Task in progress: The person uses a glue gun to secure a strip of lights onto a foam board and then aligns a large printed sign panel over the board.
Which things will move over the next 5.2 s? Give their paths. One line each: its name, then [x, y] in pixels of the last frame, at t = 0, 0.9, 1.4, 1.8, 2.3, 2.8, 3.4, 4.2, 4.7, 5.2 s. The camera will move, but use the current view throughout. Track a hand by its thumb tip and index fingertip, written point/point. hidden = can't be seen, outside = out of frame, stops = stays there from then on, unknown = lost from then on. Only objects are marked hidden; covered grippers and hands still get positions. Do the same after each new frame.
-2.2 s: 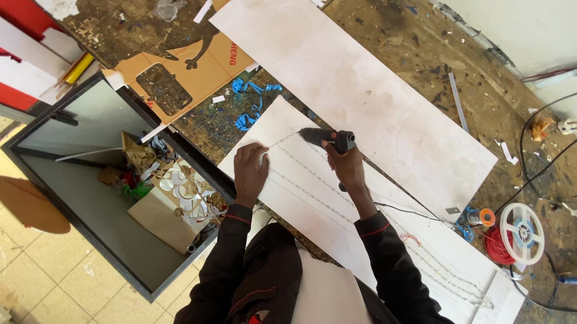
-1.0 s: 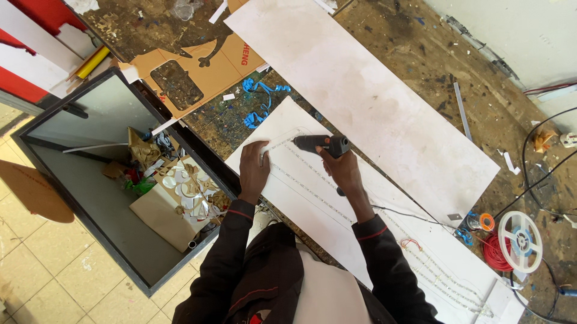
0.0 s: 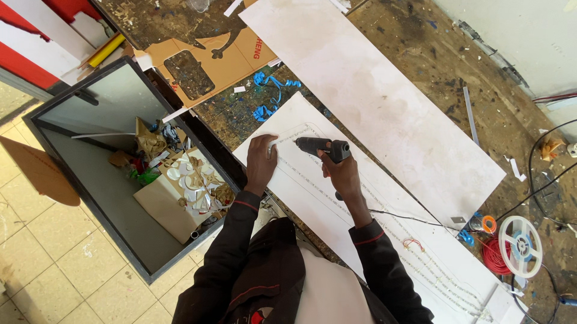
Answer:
black hot glue gun: [324, 148] [313, 145] [310, 160] [308, 161] [304, 150] [305, 149] [313, 160] [343, 197] [366, 213] [370, 226]
left hand: [274, 146]/[277, 138] [264, 148]/[265, 132] [265, 149]/[267, 131] [260, 148]/[262, 129] [260, 146]/[261, 130] [261, 147]/[262, 131] [262, 148]/[263, 133] [262, 151]/[265, 136] stops
right hand: [319, 151]/[324, 156] [310, 151]/[316, 161] [306, 163]/[314, 172] [306, 167]/[313, 172] [304, 156]/[309, 161] [304, 154]/[309, 158] [312, 166]/[317, 171] [338, 202]/[339, 207] [363, 215]/[361, 223] [364, 229]/[363, 238]

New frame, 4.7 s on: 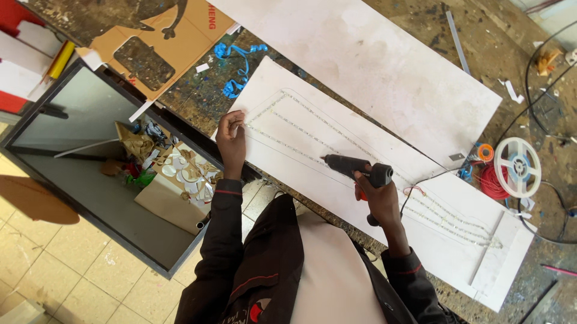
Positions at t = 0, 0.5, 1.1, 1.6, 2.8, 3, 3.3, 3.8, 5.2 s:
black hot glue gun: [360, 169] [366, 181] [379, 196] [405, 209] [438, 237] [465, 247] [462, 253] [530, 285] [509, 274]
left hand: [240, 128]/[241, 112] [240, 127]/[243, 113] [241, 127]/[243, 116] [335, 188]/[345, 191] [358, 204]/[364, 215] [365, 212]/[372, 221] [401, 237]/[402, 233] [405, 252]/[403, 241] [437, 278]/[433, 271]
right hand: [357, 172]/[357, 181] [360, 186]/[361, 195] [376, 201]/[377, 204] [399, 210]/[396, 218] [434, 241]/[431, 246] [460, 248]/[452, 258] [455, 255]/[450, 262] [525, 288]/[517, 288] [508, 276]/[499, 273]

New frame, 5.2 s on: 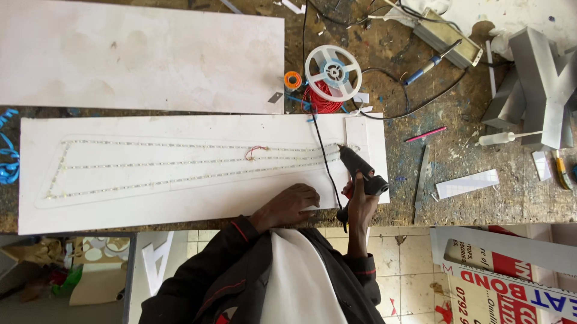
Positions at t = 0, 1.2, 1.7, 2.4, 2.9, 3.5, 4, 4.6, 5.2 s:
black hot glue gun: [362, 172] [364, 182] [385, 175] [391, 174] [427, 175] [354, 161] [417, 145] [440, 173] [420, 137]
left hand: [317, 212]/[316, 206] [315, 211]/[314, 206] [314, 209]/[315, 204] [316, 207]/[317, 204] [307, 162]/[332, 165] [308, 190]/[311, 173] [287, 184]/[286, 168] [161, 207]/[140, 214] [151, 245]/[135, 221]
right hand: [360, 175]/[356, 176] [361, 188]/[358, 189] [384, 178]/[380, 176] [387, 175]/[376, 193] [439, 188]/[421, 174] [349, 173]/[340, 169] [408, 147]/[405, 150] [431, 171]/[426, 168] [434, 142]/[421, 133]

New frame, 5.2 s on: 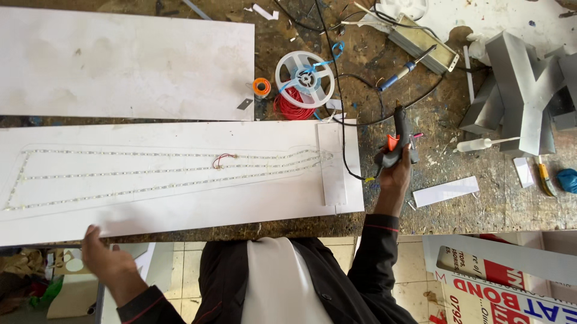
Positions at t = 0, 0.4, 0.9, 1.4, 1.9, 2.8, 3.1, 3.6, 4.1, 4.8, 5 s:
black hot glue gun: [399, 140] [413, 125] [418, 122] stops
white foam board with LED strips: [176, 176] [167, 180] [151, 184] [80, 178] [17, 62] outside outside stops
white panel with pencil arrows on one side: [108, 66] [108, 66] [108, 66] [108, 66] [108, 66] [108, 66] [108, 66] [108, 66] outside outside outside
small metal blade piece: [244, 104] [244, 104] [244, 104] [244, 104] [244, 104] [244, 104] [244, 104] [244, 104] [249, 88] hidden hidden
left hand: [115, 252]/[99, 227] [45, 237]/[56, 228] [5, 257]/[27, 235] outside outside outside outside [109, 102]/[119, 105] [75, 101]/[85, 99] [39, 144]/[50, 150] outside/[8, 146]
right hand: [410, 144]/[398, 134] [415, 127]/[406, 153] [354, 176]/[351, 192] [324, 178]/[320, 178] [246, 107]/[252, 96] outside [167, 19]/[168, 10] [212, 106]/[218, 98] [244, 89]/[257, 100] [251, 140]/[248, 151] [250, 154]/[249, 158]

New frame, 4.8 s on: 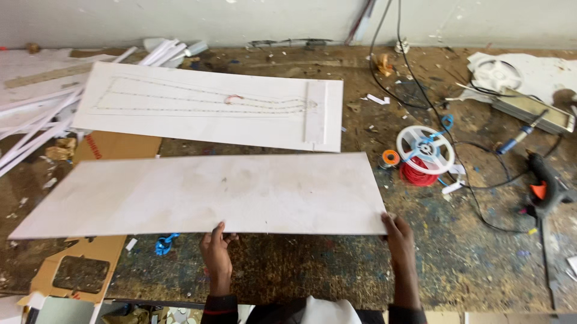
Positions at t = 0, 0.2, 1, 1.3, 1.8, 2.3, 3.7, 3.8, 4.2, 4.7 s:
white panel with pencil arrows on one side: [212, 195] [200, 208] [219, 200] [235, 195] [232, 204] [242, 202] [237, 237] [226, 254] [224, 246] [229, 247]
small metal blade piece: hidden hidden [416, 210] [413, 218] [416, 222] [418, 226] [434, 219] [434, 220] [413, 224] [430, 238]
left hand: [221, 224]/[225, 228] [206, 229]/[210, 228] [253, 171]/[247, 158] [260, 162]/[253, 148] [217, 212]/[221, 218] [212, 250]/[219, 244] [156, 275]/[189, 237] [158, 282]/[190, 243] [169, 298]/[196, 268] [180, 299]/[207, 259]
right hand: [385, 216]/[383, 226] [392, 230]/[389, 234] [412, 207]/[406, 208] [410, 213]/[403, 216] [395, 210]/[386, 213] [411, 221]/[402, 229] [435, 216]/[422, 216] [435, 220]/[425, 222] [414, 224]/[406, 228] [440, 243]/[433, 233]

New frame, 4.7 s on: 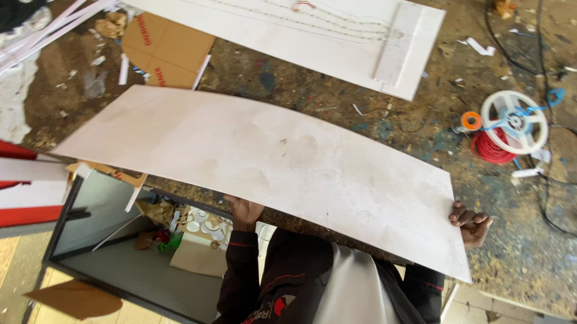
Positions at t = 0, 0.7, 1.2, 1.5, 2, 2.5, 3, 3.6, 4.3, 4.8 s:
white panel with pencil arrows on one side: [275, 167] [328, 162] [339, 154] [351, 156] stops
left hand: [218, 201]/[247, 172] [334, 222]/[352, 192] [346, 216]/[357, 211] [366, 217]/[372, 212] [390, 225]/[391, 210] [423, 222]/[405, 198] [468, 258]/[434, 210] [382, 234]/[383, 198] [416, 205]/[418, 190] [519, 228]/[524, 216]
right hand: [499, 227]/[496, 214] [555, 233]/[536, 229] [530, 217]/[526, 214] [527, 228]/[535, 223] [520, 233]/[526, 226] [507, 211]/[509, 208] [466, 240]/[427, 217] [372, 219]/[358, 208] [420, 198]/[388, 201] [519, 213]/[488, 221]

